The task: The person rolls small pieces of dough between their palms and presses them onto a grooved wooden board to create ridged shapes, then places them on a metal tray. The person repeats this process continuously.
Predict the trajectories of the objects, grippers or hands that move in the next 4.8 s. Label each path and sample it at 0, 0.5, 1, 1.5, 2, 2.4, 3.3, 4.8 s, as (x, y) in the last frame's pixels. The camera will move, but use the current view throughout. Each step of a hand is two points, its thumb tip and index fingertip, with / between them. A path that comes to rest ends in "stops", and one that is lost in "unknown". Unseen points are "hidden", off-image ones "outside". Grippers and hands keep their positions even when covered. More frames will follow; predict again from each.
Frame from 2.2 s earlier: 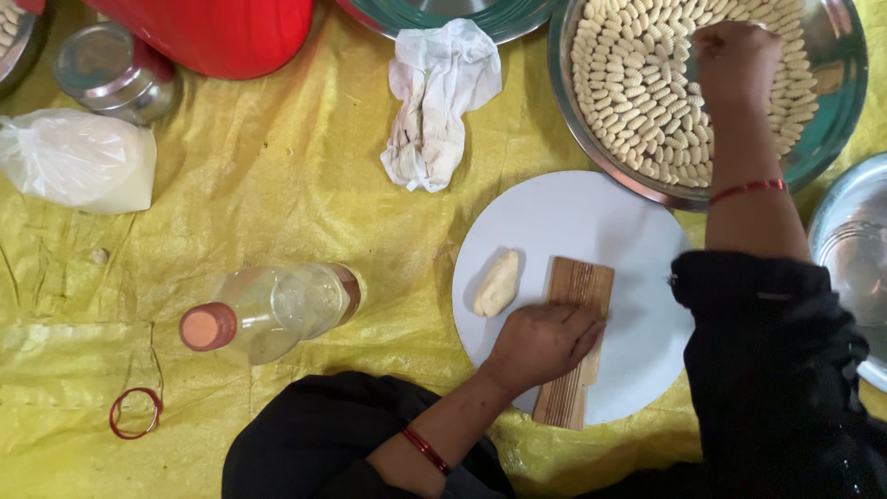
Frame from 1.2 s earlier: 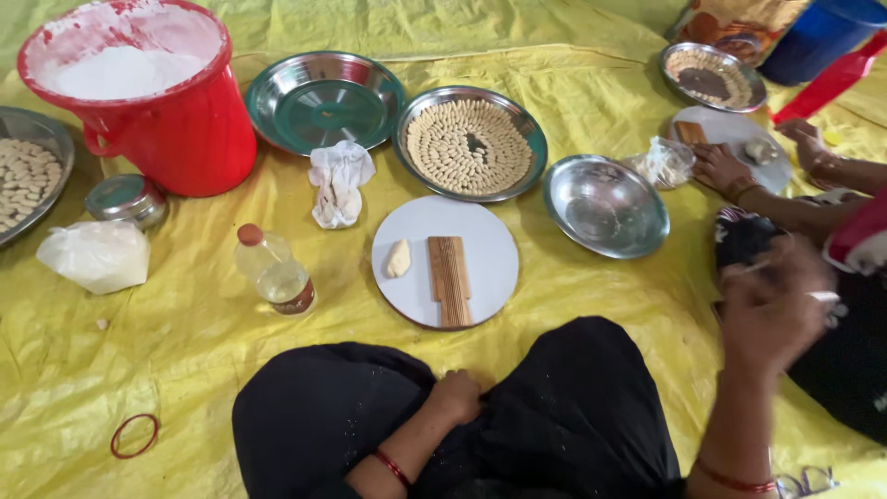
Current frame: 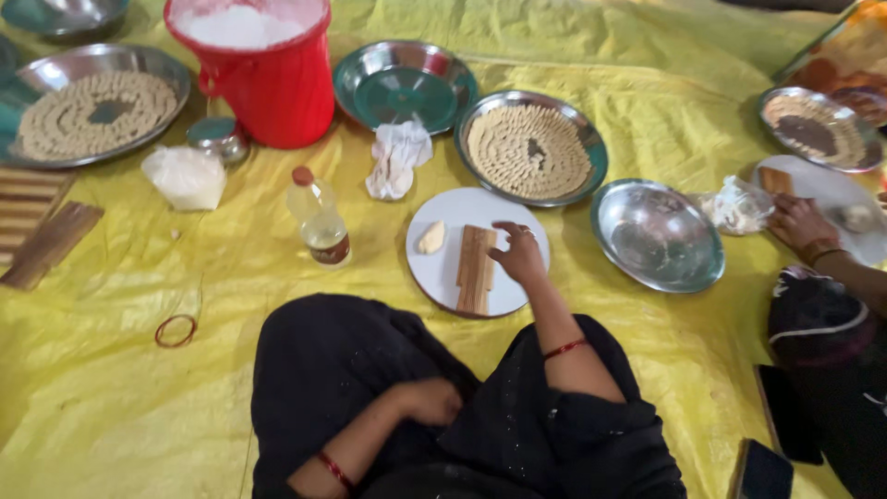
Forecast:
large lump of dough: (431, 237) (441, 249) (447, 235) (454, 254) (446, 250) (444, 244) (432, 249) (433, 251)
left hand: (453, 423)/(455, 421) (440, 265)/(432, 249) (447, 256)/(442, 234) (453, 243)/(456, 238) (467, 241)/(466, 258) (454, 230)/(461, 256) (456, 238)/(450, 256) (443, 221)/(453, 252)
right hand: (488, 255)/(498, 229) (492, 253)/(487, 246) (473, 249)/(467, 242) (458, 247)/(462, 237) (468, 241)/(466, 235) (468, 251)/(458, 233) (459, 242)/(461, 242) (457, 244)/(451, 238)

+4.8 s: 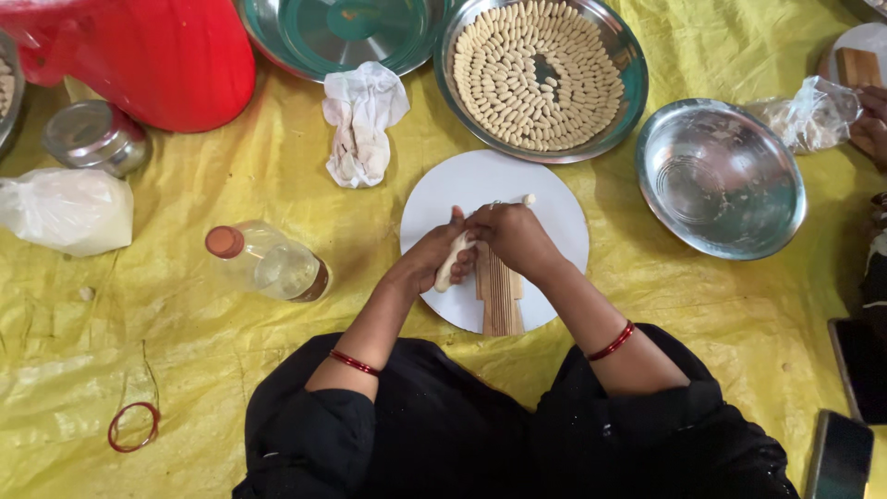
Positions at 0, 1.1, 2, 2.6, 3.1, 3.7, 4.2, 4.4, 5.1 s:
large lump of dough: (452, 259) (432, 243) (445, 257) (446, 256) (437, 267) (438, 248) (442, 254) stops
left hand: (453, 205)/(472, 243) (449, 211)/(447, 227) (439, 198)/(484, 221) (470, 214)/(469, 237) (471, 231)/(462, 250) (456, 217)/(453, 233) (456, 210)/(473, 216) (456, 203)/(478, 216) (466, 211)/(472, 232)
right hand: (475, 231)/(466, 224) (525, 198)/(522, 210) (471, 249)/(457, 225) (474, 217)/(473, 213) (476, 239)/(476, 235) (560, 193)/(560, 194) (537, 198)/(542, 192) (502, 212)/(495, 196) (478, 218)/(469, 212)

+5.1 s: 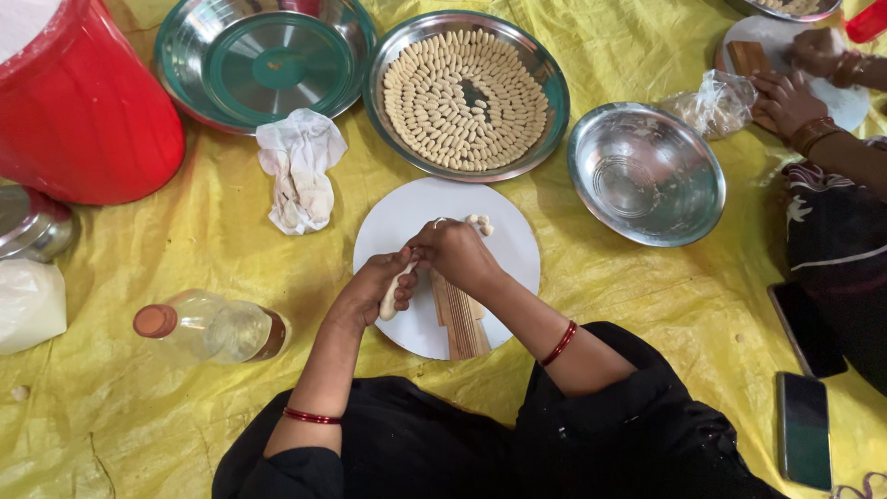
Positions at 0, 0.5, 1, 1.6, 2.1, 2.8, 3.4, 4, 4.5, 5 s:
large lump of dough: (395, 288) (388, 299) (403, 295) (393, 284) (397, 284) (406, 323) (417, 326) (440, 317) (443, 306) (437, 323)
left hand: (407, 245)/(417, 265) (411, 257)/(410, 278) (416, 257)/(412, 273) (389, 247)/(408, 267) (389, 250)/(407, 254) (405, 288)/(409, 285) (430, 320)/(395, 284) (455, 323)/(447, 319) (467, 322)/(436, 313) (434, 303)/(433, 278)
right hand: (420, 251)/(410, 246) (422, 267)/(418, 264) (427, 254)/(432, 263) (506, 223)/(511, 225) (474, 214)/(484, 222) (405, 304)/(410, 286) (417, 312)/(407, 296) (435, 291)/(434, 273) (432, 286)/(433, 269) (463, 298)/(443, 285)

